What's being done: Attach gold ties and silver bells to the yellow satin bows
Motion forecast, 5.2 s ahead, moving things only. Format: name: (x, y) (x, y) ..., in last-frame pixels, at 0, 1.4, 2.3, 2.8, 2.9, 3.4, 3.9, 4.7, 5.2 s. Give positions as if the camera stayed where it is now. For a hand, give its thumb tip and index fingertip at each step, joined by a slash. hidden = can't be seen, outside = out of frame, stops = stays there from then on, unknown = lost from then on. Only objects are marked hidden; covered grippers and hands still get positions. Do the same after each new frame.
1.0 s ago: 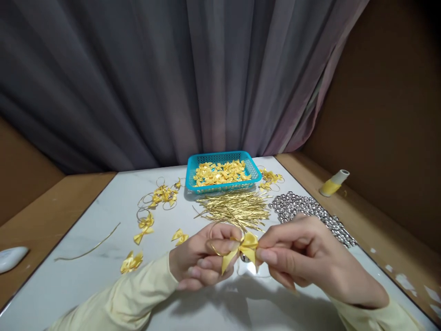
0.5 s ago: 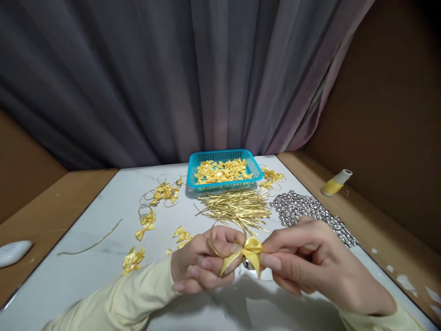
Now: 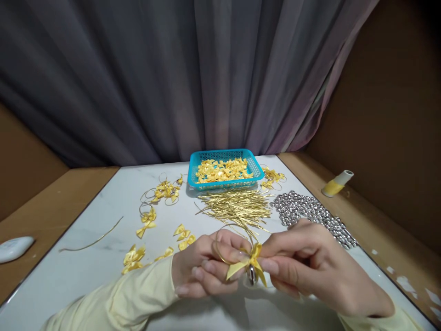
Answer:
yellow satin bow with gold tie loop and silver bell: (251, 262) (235, 262) (238, 238) (233, 262) (233, 268) (232, 274) (230, 275) (240, 258) (242, 260)
left hand: (241, 256)/(252, 261) (236, 259)/(233, 282) (234, 247)/(225, 267) (234, 262)/(227, 281) (239, 270)/(223, 285) (236, 275)/(221, 284) (238, 276)/(218, 286) (232, 261)/(222, 267) (235, 264)/(224, 269)
right hand: (260, 267)/(260, 290) (244, 256)/(251, 277) (266, 253)/(263, 258) (238, 261)/(255, 270) (240, 267)/(256, 276) (246, 278)/(254, 287) (244, 268)/(258, 288) unknown

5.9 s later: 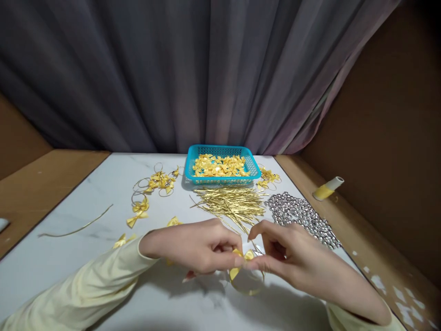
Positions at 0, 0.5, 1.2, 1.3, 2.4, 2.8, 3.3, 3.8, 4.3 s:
yellow satin bow with gold tie loop and silver bell: (242, 260) (242, 258) (242, 251) (242, 251) (240, 247) (239, 250) (240, 259) (243, 254) (246, 245)
left hand: (242, 265)/(227, 271) (244, 262)/(229, 273) (244, 253)/(223, 264) (244, 252)/(223, 264) (232, 241)/(213, 252) (231, 262)/(216, 284) (233, 263)/(230, 277) (245, 248)/(244, 247) (246, 232)/(249, 231)
right hand: (249, 262)/(251, 251) (252, 263)/(257, 272) (252, 258)/(258, 270) (252, 259)/(257, 270) (248, 253)/(254, 262) (247, 256)/(252, 266) (248, 264)/(249, 273) (253, 262)/(260, 269) (254, 255)/(262, 263)

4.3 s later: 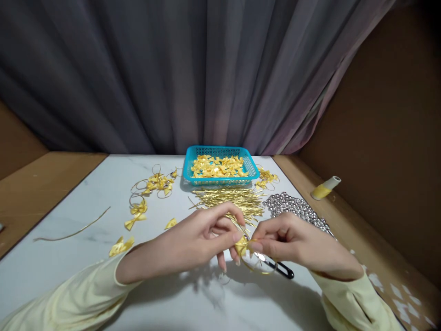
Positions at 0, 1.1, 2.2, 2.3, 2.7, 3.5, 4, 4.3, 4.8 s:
yellow satin bow with gold tie loop and silver bell: (244, 246) (248, 239) (250, 231) (251, 232) (250, 239) (247, 252) (248, 253) (248, 255) (247, 259)
left hand: (244, 232)/(248, 231) (236, 231)/(245, 238) (232, 225)/(243, 230) (232, 227)/(243, 232) (233, 229)/(245, 235) (243, 245)/(242, 258) (245, 246)/(244, 253) (245, 252)/(244, 259) (246, 247)/(236, 259)
right hand: (252, 256)/(260, 264) (256, 251)/(262, 259) (258, 239)/(258, 227) (257, 239)/(257, 231) (259, 241)/(260, 255) (257, 253)/(255, 263) (259, 253)/(255, 265) (259, 254)/(254, 265) (258, 256)/(260, 270)

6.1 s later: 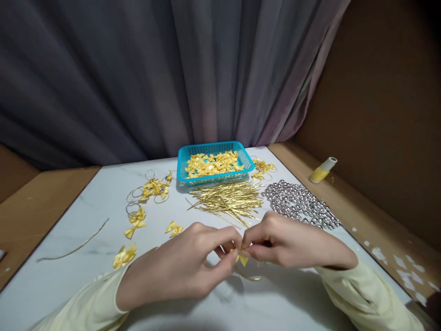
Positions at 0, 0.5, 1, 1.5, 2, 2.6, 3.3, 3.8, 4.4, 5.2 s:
yellow satin bow with gold tie loop and silver bell: (241, 257) (239, 254) (236, 251) (237, 252) (233, 241) (220, 233) (227, 228) (228, 217) (234, 215) (236, 215)
left hand: (233, 256)/(240, 263) (232, 251)/(236, 255) (231, 247)/(229, 248) (229, 248)/(228, 252) (227, 236)/(219, 240) (214, 232)/(209, 232) (220, 230)/(218, 234) (227, 219)/(216, 220) (231, 214)/(212, 217) (231, 217)/(211, 224)
right hand: (252, 253)/(251, 266) (247, 253)/(249, 263) (245, 251)/(244, 256) (246, 252)/(244, 258) (245, 227)/(244, 226) (292, 189)/(276, 178) (248, 222)/(249, 226) (239, 222)/(236, 226) (245, 231)/(237, 237) (246, 231)/(244, 242)

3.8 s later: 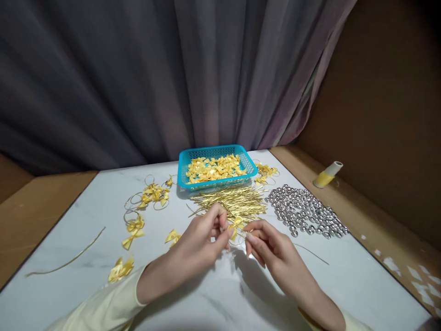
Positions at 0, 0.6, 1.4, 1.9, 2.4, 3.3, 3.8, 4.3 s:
yellow satin bow with gold tie loop and silver bell: (236, 227) (243, 225) (245, 225) (245, 225) (246, 226) (246, 226) (246, 227) (249, 229)
left hand: (235, 229)/(224, 231) (240, 224)/(220, 228) (240, 228)/(219, 236) (240, 234)/(221, 251) (241, 230)/(215, 239) (242, 232)/(218, 244) (241, 235)/(223, 253) (242, 240)/(223, 257)
right hand: (249, 233)/(244, 236) (255, 243)/(247, 250) (256, 242)/(254, 256) (255, 242)/(254, 257) (256, 245)/(255, 257) (256, 247)/(254, 260) (255, 245)/(254, 260) (256, 243)/(258, 260)

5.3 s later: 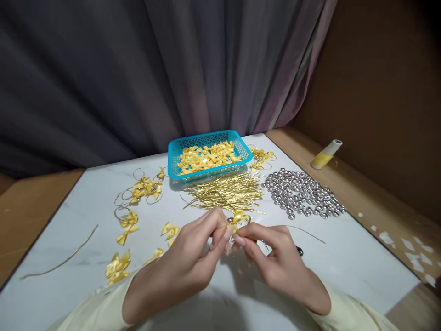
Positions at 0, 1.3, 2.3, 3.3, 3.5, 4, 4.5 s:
yellow satin bow with gold tie loop and silver bell: (237, 221) (235, 218) (237, 222) (234, 224) (234, 228) (239, 234) (240, 238)
left hand: (226, 234)/(214, 249) (227, 228)/(210, 242) (226, 233)/(210, 250) (225, 231)/(211, 246) (226, 233)/(209, 247) (232, 236)/(210, 242) (234, 241)/(213, 253)
right hand: (241, 240)/(234, 252) (243, 247)/(244, 263) (242, 246)/(243, 261) (241, 247)/(238, 259) (241, 249)/(237, 260) (245, 252)/(240, 261) (245, 253)/(239, 262)

